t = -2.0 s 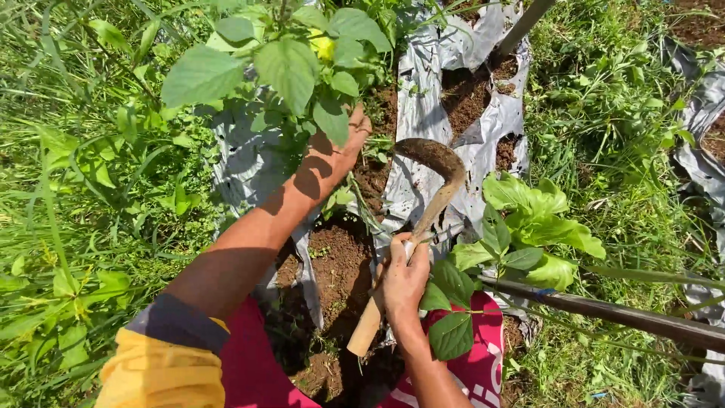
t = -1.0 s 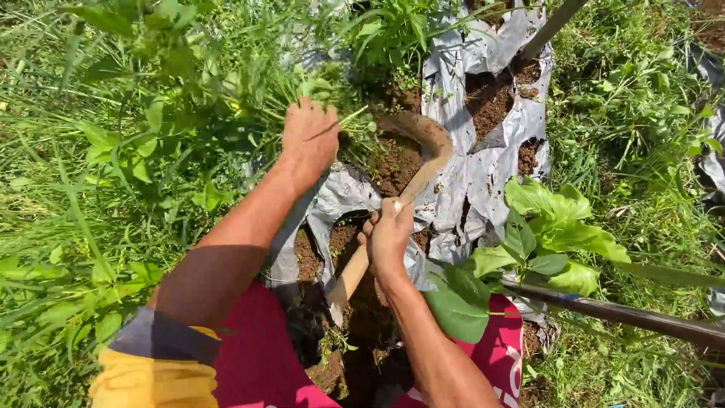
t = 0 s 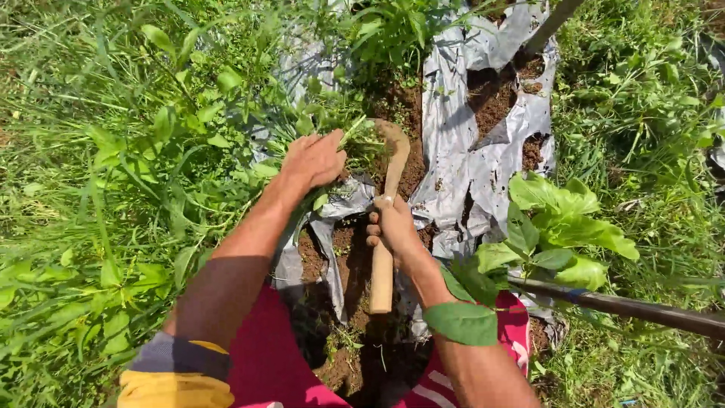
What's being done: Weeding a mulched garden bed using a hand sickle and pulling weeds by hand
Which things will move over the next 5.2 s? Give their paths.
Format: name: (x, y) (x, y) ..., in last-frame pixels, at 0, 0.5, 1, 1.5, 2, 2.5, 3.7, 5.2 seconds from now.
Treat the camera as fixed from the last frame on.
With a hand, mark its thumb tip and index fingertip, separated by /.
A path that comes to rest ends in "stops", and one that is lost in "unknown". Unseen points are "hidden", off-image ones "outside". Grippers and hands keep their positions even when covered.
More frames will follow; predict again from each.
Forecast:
hand sickle with wooden handle: (392, 187) (412, 205) (398, 213) (397, 210) (434, 184) (464, 175) stops
bunch of leafy weeds: (297, 142) (302, 145) (317, 149) (311, 150) (281, 132) (320, 135) (317, 130) (322, 135)
left hand: (349, 154)/(338, 159) (353, 171)/(337, 151) (341, 152)/(326, 144) (333, 132)/(313, 137) (297, 127)/(268, 115) (367, 127)/(370, 94) (370, 111)/(361, 99) (377, 136)/(394, 132)
right hand: (375, 198)/(374, 197) (398, 210)/(397, 210) (387, 223)/(387, 223) (384, 226)/(383, 225) (414, 194)/(416, 197) (446, 185)/(440, 195) (438, 183)/(426, 202) (438, 186)/(423, 203)

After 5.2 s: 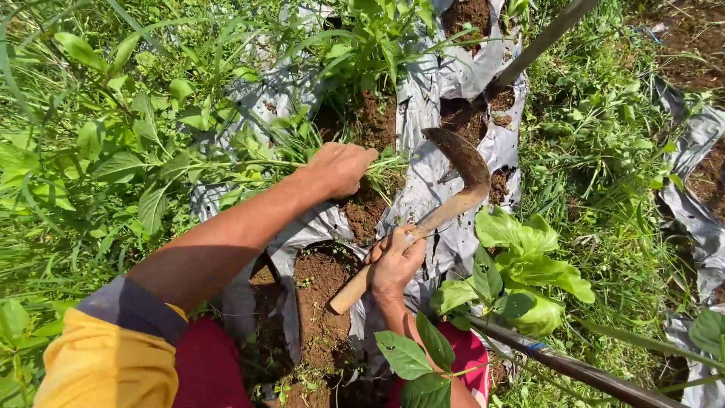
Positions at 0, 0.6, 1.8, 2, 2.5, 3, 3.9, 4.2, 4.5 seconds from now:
hand sickle with wooden handle: (436, 218) (437, 223) (410, 114) (398, 113) (377, 126) (374, 130) (373, 156) (393, 173) (416, 146)
bunch of leafy weeds: (289, 164) (328, 65) (323, 76) (315, 72) (321, 82) (324, 85) (309, 105) (266, 88) (313, 76)
left hand: (348, 169)/(366, 165) (381, 69)/(380, 65) (339, 70)/(330, 51) (353, 93)/(343, 54) (335, 71)/(332, 71) (328, 75)/(328, 66) (329, 92)/(320, 89) (273, 48)/(281, 59) (338, 80)/(334, 47)
right hand: (409, 229)/(393, 246) (403, 234)/(399, 240) (383, 134)/(384, 138) (374, 126)/(375, 129) (358, 128)/(358, 130) (352, 131)/(353, 133) (352, 163)/(353, 167) (368, 187)/(369, 193) (385, 163)/(384, 165)

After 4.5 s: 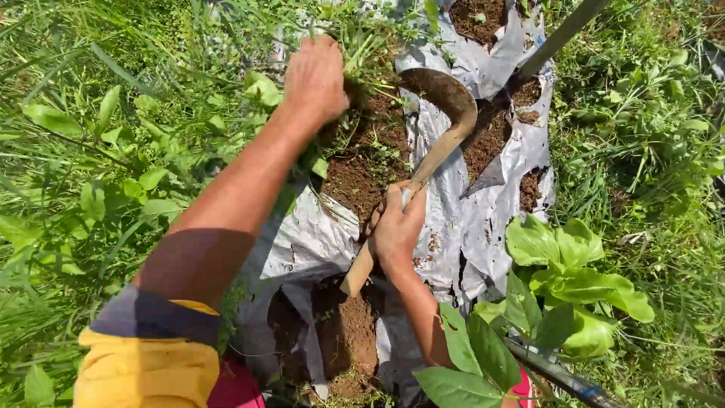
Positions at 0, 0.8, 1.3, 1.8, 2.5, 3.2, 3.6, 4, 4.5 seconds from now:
hand sickle with wooden handle: (428, 167) (366, 112) (363, 127) (411, 143) (474, 139) stops
bunch of leafy weeds: (312, 96) (317, 79) (306, 100) (254, 108) (332, 65) (311, 70) (315, 66) (318, 63) (319, 78)
left hand: (339, 98)/(331, 63) (321, 75)/(327, 70) (319, 83)/(316, 64) (256, 45)/(243, 53) (383, 63)/(390, 52) (362, 82)/(369, 56) (363, 79)/(363, 48) (351, 60)/(357, 58) (375, 86)/(369, 55)
right hand: (396, 188)/(395, 189) (353, 124)/(354, 123) (357, 138)/(357, 140) (387, 159)/(391, 164) (447, 146)/(446, 151) stops

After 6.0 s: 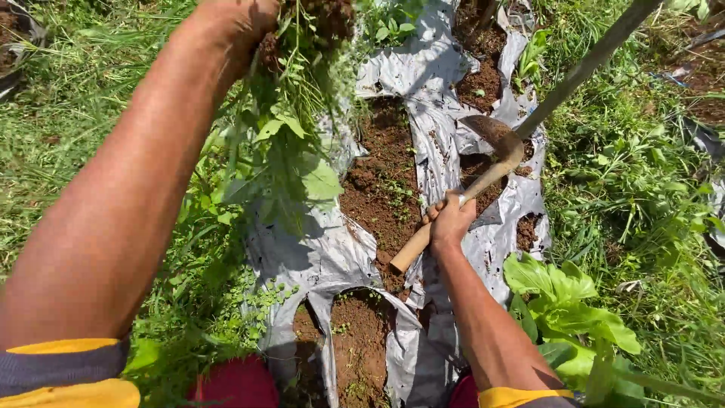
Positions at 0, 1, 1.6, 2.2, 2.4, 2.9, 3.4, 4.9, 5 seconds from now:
hand sickle with wooden handle: (473, 189) (410, 164) (415, 169) (428, 188) (431, 207) (465, 238) (466, 238) hidden hidden
bunch of leafy weeds: (289, 96) (285, 198) (291, 201) (295, 196) (290, 203) (344, 166) (337, 206) hidden hidden
left hand: (314, 21)/outside (292, 196)/(286, 191) (294, 194)/(292, 195) (296, 195)/(295, 199) (296, 191)/(295, 195) (392, 174)/(401, 155) (386, 226)/(398, 196) unknown
right hand: (450, 195)/(452, 196) (392, 181)/(397, 183) (393, 183)/(403, 178) (400, 210)/(420, 201) (409, 231)/(423, 224) (439, 249)/(439, 252) (441, 250)/(441, 247) unknown

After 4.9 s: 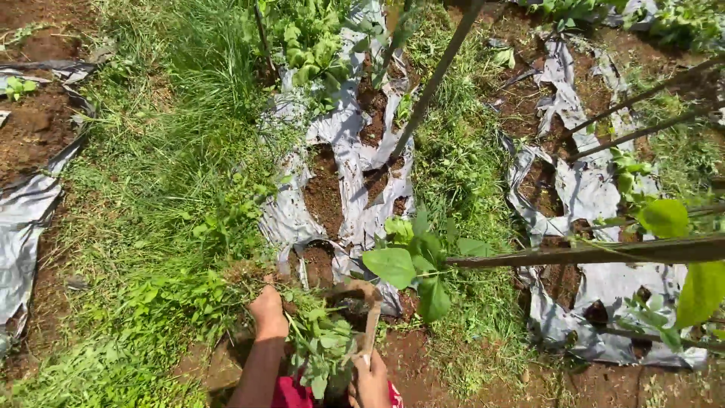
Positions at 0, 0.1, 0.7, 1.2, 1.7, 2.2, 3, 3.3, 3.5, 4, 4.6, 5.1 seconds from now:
hand sickle with wooden handle: (369, 338) (391, 348) (520, 396) (617, 395) outside (644, 355) (608, 386) (621, 391) (621, 389) (621, 395) (630, 378) (533, 314)
bunch of leafy weeds: (304, 323) (318, 339) (429, 385) (535, 402) (576, 283) stops
left hand: (273, 295)/(275, 294) (284, 310)/(287, 312) (411, 342)/(414, 346) (529, 362)/(530, 365) (531, 315)/(524, 311) outside outside outside outside outside outside (422, 330)/(405, 332)
right hand: (355, 353)/(353, 355) (377, 372)/(375, 374) (496, 403)/(492, 405) (603, 397)/(595, 395) (667, 401)/(663, 402) (637, 365)/(631, 374) (602, 395)/(602, 395) (613, 402)/outside (612, 401)/outside (612, 402)/outside (618, 381)/(625, 393) (523, 314)/(528, 329)

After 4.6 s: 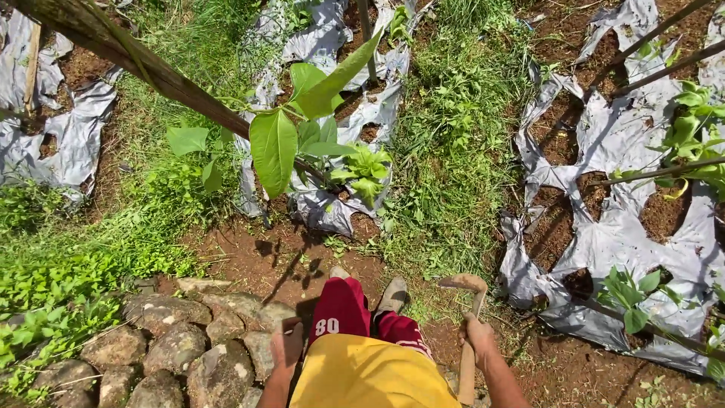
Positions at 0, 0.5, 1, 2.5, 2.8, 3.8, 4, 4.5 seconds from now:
hand sickle with wooden handle: (475, 315) (415, 240) (396, 219) (455, 237) (476, 236) (471, 237) (471, 241) (478, 239)
left hand: (300, 326)/(302, 320) (336, 244)/(323, 243) (333, 208)/(329, 200) (429, 208)/(428, 203) (397, 253)/(396, 251) (473, 202)/(469, 198) (472, 207)/(468, 203) (467, 209)/(467, 205)
right hand: (463, 315)/(460, 325) (405, 238)/(400, 251) (388, 222)/(389, 230) (441, 241)/(439, 250) (459, 242)/(462, 252) (461, 261)/(470, 259) (463, 264)/(471, 260) (475, 253)/(479, 251)

